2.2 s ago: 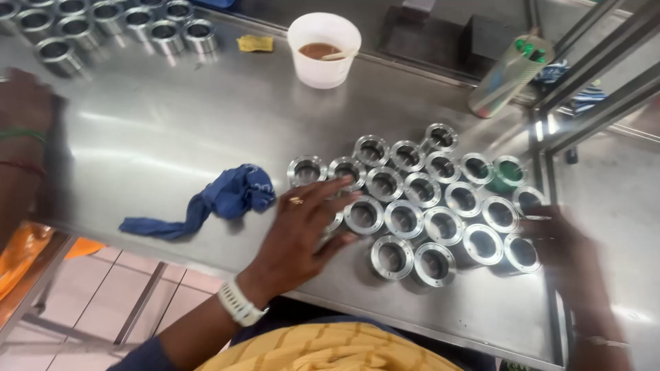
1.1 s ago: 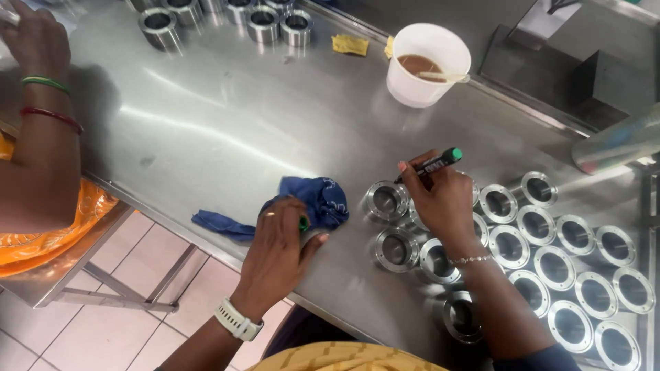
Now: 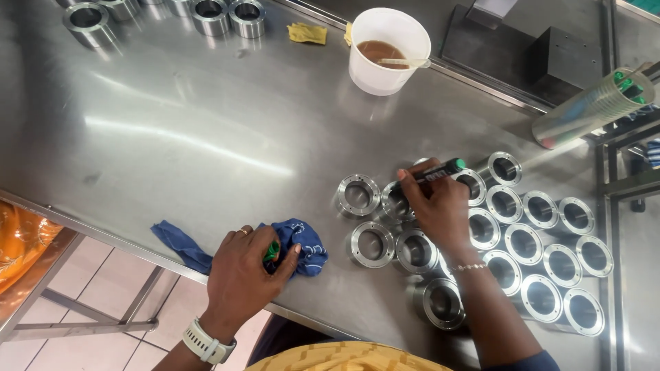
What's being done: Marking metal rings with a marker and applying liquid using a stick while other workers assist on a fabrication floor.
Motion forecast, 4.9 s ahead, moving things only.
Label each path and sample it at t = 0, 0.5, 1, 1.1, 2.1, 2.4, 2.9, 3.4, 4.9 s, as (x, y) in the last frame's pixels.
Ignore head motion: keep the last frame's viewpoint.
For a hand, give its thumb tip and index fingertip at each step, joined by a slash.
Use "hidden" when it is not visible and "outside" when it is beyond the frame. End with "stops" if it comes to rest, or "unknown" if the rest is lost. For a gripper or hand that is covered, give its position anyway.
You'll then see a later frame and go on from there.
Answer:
black marker with green end: (431, 174) (476, 150) (466, 143) (465, 144) (551, 138) (533, 142) (554, 165) (536, 177) (453, 210)
left hand: (298, 248)/(273, 253) (294, 249)/(269, 254) (294, 248)/(269, 253) (294, 249)/(269, 254) (287, 248)/(261, 252) (287, 245)/(260, 252) (285, 245)/(259, 252) (285, 249)/(256, 258) (287, 242)/(261, 248)
right hand: (402, 174)/(411, 178) (446, 148)/(448, 155) (439, 143)/(447, 149) (441, 144)/(449, 149) (523, 133)/(523, 144) (507, 140)/(513, 149) (526, 160)/(524, 172) (507, 176)/(513, 185) (416, 215)/(422, 216)

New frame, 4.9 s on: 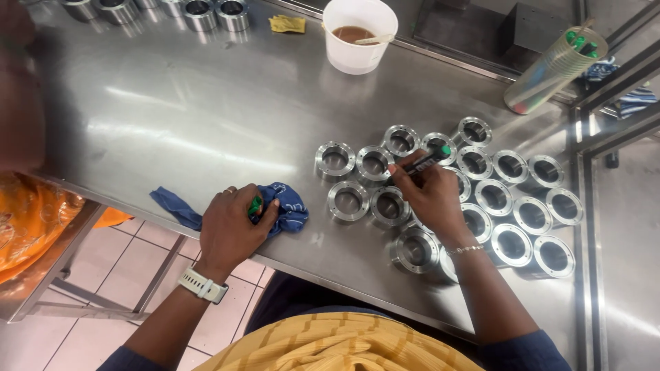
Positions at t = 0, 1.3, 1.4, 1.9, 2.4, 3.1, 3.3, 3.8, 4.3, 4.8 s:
black marker with green end: (424, 163) (439, 217) (440, 227) (429, 238) (455, 192) (487, 151) (472, 157) (533, 141) (551, 125) (545, 136)
left hand: (277, 202)/(254, 209) (276, 203)/(254, 210) (276, 204)/(254, 210) (275, 206)/(252, 213) (274, 205)/(250, 214) (274, 207)/(251, 213) (272, 207)/(249, 216) (270, 209)/(247, 218) stops
right hand: (391, 170)/(397, 173) (412, 224)/(420, 223) (413, 230)/(420, 227) (403, 244)/(410, 241) (426, 194)/(434, 197) (459, 154)/(462, 157) (446, 160)/(455, 165) (504, 140)/(505, 150) (526, 122)/(528, 135) (522, 136)/(528, 146)

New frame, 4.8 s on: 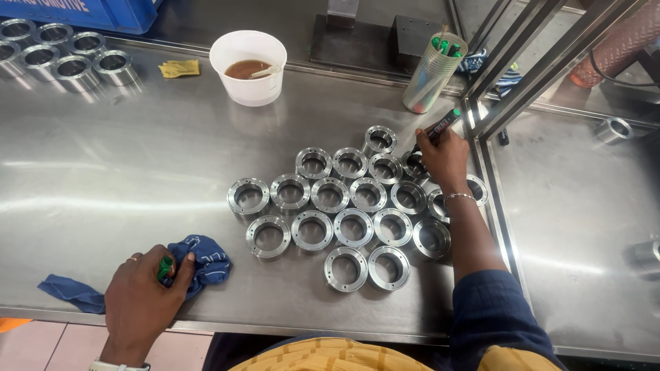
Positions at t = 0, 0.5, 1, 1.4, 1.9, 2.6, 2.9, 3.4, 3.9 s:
black marker with green end: (437, 128) (485, 123) (473, 123) (518, 141) (504, 145) (497, 161) (489, 173) (489, 188) (481, 182)
green marker cap: (164, 268) (160, 237) (293, 149) (210, 212) (186, 226) (184, 215) (179, 211) (203, 160) (203, 156)
blue patterned cloth: (193, 259) (193, 259) (159, 258) (153, 265) (150, 250) (148, 243) (141, 248) (146, 235) (141, 227)
left hand: (192, 258)/(166, 276) (193, 234)/(165, 251) (319, 155)/(295, 151) (250, 216)/(224, 203) (224, 235)/(190, 215) (221, 223)/(189, 206) (214, 213)/(181, 198) (226, 154)/(205, 156) (230, 151)/(209, 155)
right hand: (419, 131)/(428, 139) (462, 123)/(465, 132) (453, 125)/(460, 134) (496, 132)/(496, 139) (479, 142)/(483, 151) (472, 162)/(478, 166) (470, 165)/(468, 172) (461, 184)/(467, 181) (457, 181)/(467, 184)

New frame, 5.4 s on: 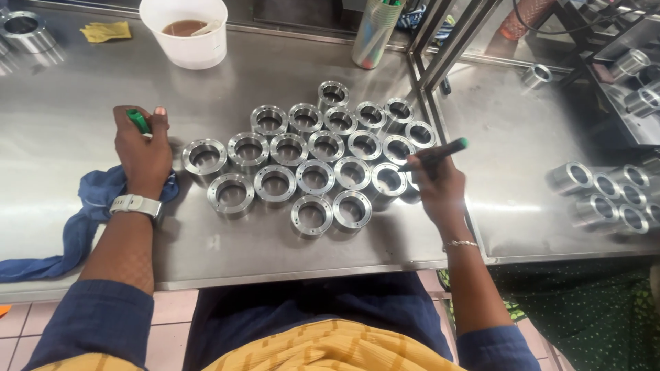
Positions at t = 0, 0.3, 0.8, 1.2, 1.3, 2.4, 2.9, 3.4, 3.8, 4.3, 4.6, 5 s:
black marker with green end: (436, 155) (410, 150) (400, 138) (377, 131) (374, 134) (395, 166) (442, 208) (442, 254) (450, 258) (401, 251) (394, 264) (459, 216)
green marker cap: (138, 121) (135, 120) (134, 121) (134, 122) (133, 120) (137, 121) (300, 198) (388, 255) (399, 252) (375, 257) (363, 256) (449, 188)
left hand: (163, 110)/(146, 116) (159, 108)/(142, 116) (160, 108)/(143, 116) (157, 109)/(141, 117) (158, 109)/(142, 116) (159, 106)/(143, 114) (322, 227)/(318, 187) (388, 276)/(374, 251) (399, 272)/(384, 246) (383, 273)/(360, 257) (389, 257)/(370, 243) (264, 170)/(240, 126)
right hand: (414, 155)/(419, 154) (384, 158)/(392, 157) (375, 144)/(385, 145) (351, 143)/(362, 142) (354, 143)/(366, 143) (361, 176)/(367, 171) (397, 198)/(407, 184) (404, 253)/(408, 241) (407, 255)/(413, 240) (429, 244)/(424, 240) (412, 257)/(397, 257) (463, 219)/(472, 217)

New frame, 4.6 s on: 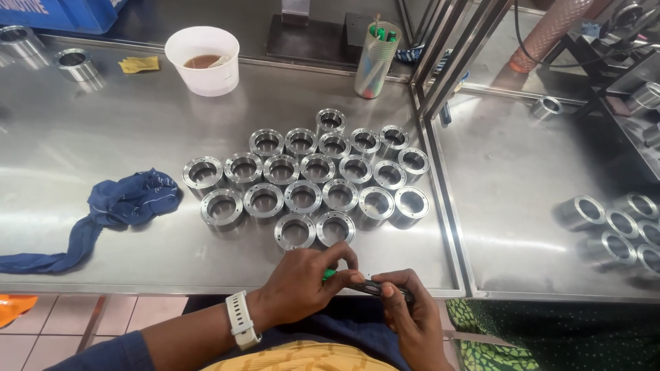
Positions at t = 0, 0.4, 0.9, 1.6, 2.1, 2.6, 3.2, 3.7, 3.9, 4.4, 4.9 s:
black marker with green end: (373, 289) (449, 246) hidden hidden hidden hidden hidden hidden hidden hidden hidden
green marker cap: (329, 274) (431, 215) hidden hidden hidden hidden (398, 212) stops
translucent dropper stick: (220, 61) (220, 61) (220, 61) (204, 56) (215, 49) (249, 52) (242, 143) (237, 150) (235, 151) (230, 152) (263, 159)
left hand: (363, 279)/(350, 266) (249, 188)/(229, 147) (133, 117)/(118, 103) (159, 125)/(143, 101) (163, 129)/(154, 114) (161, 130)/(151, 120) (172, 141)/(182, 132) (173, 142)/(185, 134) (173, 143)/(185, 134) (173, 145)/(185, 135) (177, 147)/(187, 136)
right hand: (393, 283)/(380, 282) (455, 249)/(465, 248) (324, 147)/(331, 140) (213, 49)/(216, 49) (220, 44)/(228, 37) (265, 46)/(271, 47) (278, 132)/(279, 136) (262, 138)/(267, 143) (259, 139)/(265, 143) (253, 139)/(260, 141) (286, 149)/(291, 151)

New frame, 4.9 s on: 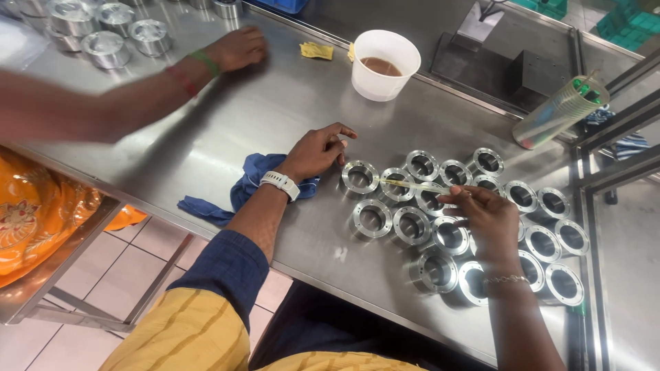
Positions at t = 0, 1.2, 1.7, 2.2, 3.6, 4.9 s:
translucent dropper stick: (421, 187) (392, 191) (430, 193) (427, 193) (454, 209) (400, 232)
right hand: (456, 188)/(453, 189) (430, 190)/(429, 192) (471, 198)/(469, 198) (466, 197)/(462, 198) (489, 216)/(488, 216) (440, 234)/(440, 231)

